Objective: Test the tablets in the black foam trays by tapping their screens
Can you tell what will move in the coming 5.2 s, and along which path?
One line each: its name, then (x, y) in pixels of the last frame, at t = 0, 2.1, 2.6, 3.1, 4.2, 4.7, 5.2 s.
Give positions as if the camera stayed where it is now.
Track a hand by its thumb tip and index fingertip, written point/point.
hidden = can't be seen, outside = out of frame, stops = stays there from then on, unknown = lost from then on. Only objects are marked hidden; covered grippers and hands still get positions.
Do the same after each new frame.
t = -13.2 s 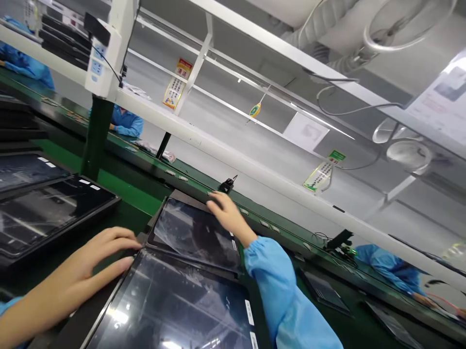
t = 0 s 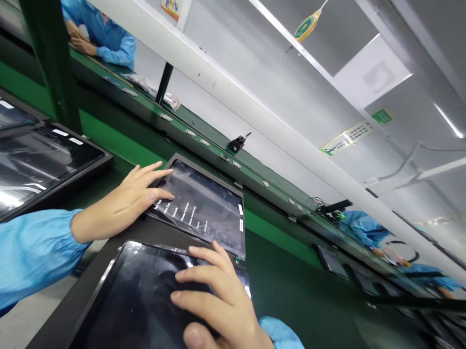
black foam tray with two tablets: (178, 252) hidden hidden (268, 221) stops

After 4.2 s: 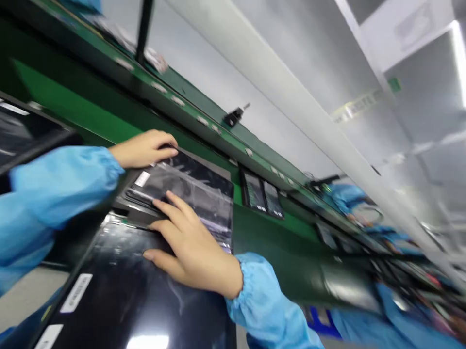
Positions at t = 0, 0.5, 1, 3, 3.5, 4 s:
black foam tray with two tablets: (153, 242) (153, 242) (153, 242) (144, 177) (147, 174) (172, 205)
right hand: (144, 263)/(151, 229) outside/(230, 316) outside/(234, 323) (240, 174)/(229, 178) (244, 204)/(237, 207) (261, 239)/(251, 236)

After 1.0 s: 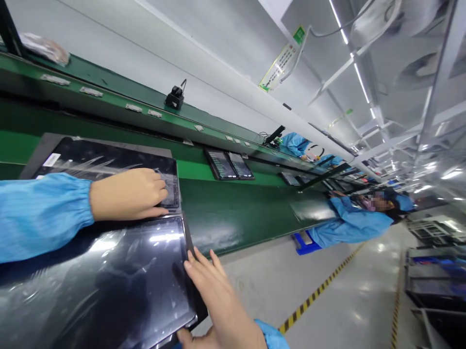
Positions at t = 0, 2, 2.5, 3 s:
black foam tray with two tablets: (102, 228) (80, 184) (73, 177) (119, 197)
right hand: (183, 328)/(184, 262) (180, 144)/(172, 153) (192, 170)/(186, 175) (210, 192)/(203, 194)

